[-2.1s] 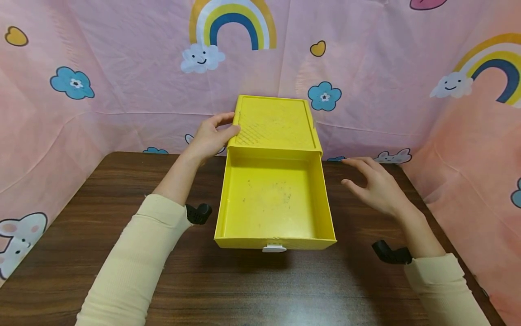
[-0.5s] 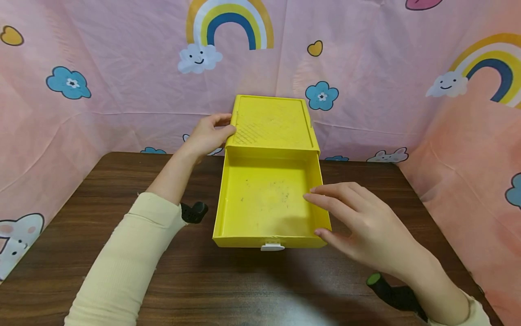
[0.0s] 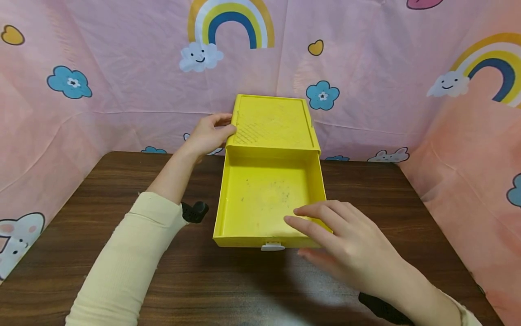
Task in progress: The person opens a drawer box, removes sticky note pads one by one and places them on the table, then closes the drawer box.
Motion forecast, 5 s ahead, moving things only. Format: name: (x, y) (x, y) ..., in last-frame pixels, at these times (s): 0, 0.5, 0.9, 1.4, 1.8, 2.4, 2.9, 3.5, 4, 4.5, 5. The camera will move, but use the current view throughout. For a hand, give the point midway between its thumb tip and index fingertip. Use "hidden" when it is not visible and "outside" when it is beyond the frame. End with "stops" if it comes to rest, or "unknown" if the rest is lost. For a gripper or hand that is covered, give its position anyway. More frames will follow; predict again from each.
yellow plastic drawer with white handle: (273, 201) (273, 201) (273, 201) (273, 201) (273, 201) (274, 200) (273, 201) (273, 198) (274, 195) (275, 191) (273, 186)
right hand: (282, 235) (269, 256) (262, 258) (263, 251) (264, 245) (263, 244) (262, 244) (263, 235) (262, 228) (264, 217) (262, 207)

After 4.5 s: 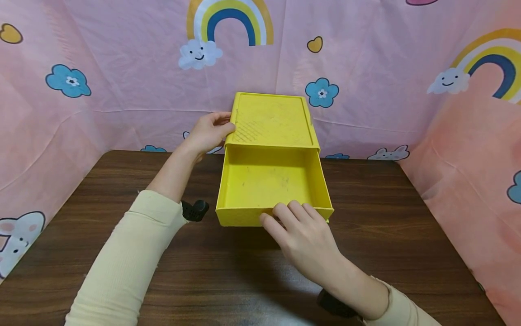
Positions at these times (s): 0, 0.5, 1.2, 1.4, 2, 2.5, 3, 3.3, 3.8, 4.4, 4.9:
yellow plastic drawer with white handle: (274, 188) (272, 183) (273, 176) (272, 175) (272, 168) (272, 164) (272, 160) stops
right hand: (263, 215) (261, 205) (262, 191) (261, 189) (258, 178) (260, 170) (260, 163) stops

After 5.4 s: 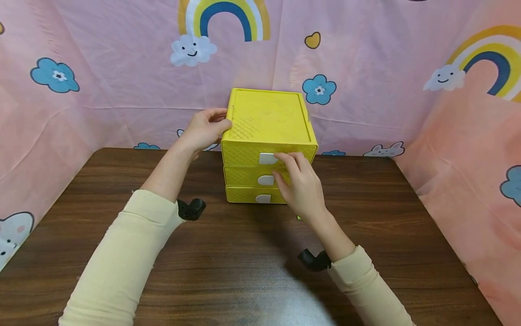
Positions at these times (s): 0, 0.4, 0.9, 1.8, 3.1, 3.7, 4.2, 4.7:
yellow plastic drawer with white handle: (267, 178) (267, 178) (267, 178) (267, 178) (266, 182) (265, 184) (265, 187) (266, 191)
right hand: (267, 164) (268, 170) (264, 178) (259, 180) (258, 184) (260, 191) (259, 196) (259, 204)

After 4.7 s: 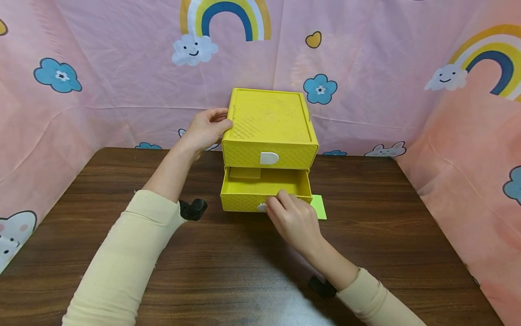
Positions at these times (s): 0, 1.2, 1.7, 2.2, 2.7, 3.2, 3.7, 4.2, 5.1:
yellow plastic drawer with white handle: (266, 190) (267, 200) (267, 205) (267, 209) (266, 212) stops
right hand: (260, 204) (263, 224) (262, 235) (263, 243) (262, 251) (262, 257) stops

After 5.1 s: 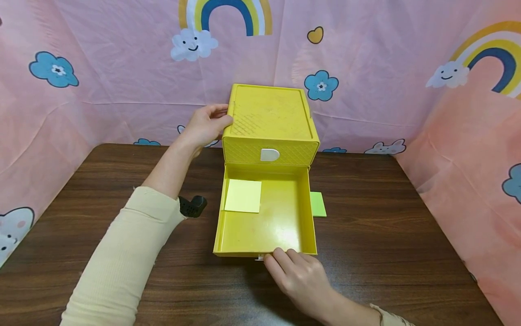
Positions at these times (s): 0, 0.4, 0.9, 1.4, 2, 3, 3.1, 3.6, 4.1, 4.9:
right hand: (263, 257) (264, 257) (262, 262) (264, 259) (265, 247) (251, 227) (250, 223) (245, 205) (237, 200) (231, 197)

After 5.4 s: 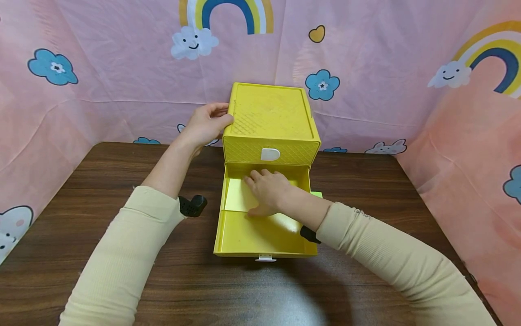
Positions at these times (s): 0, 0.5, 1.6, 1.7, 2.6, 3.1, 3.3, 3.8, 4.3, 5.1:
pale yellow sticky note pad: (243, 196) (243, 196) (247, 197) (248, 198) (250, 196) (260, 197) (266, 197) (282, 193) (302, 188) (324, 186)
right hand: (236, 195) (236, 196) (242, 196) (242, 196) (248, 196) (256, 196) (262, 195) (277, 192) (295, 189) (316, 185)

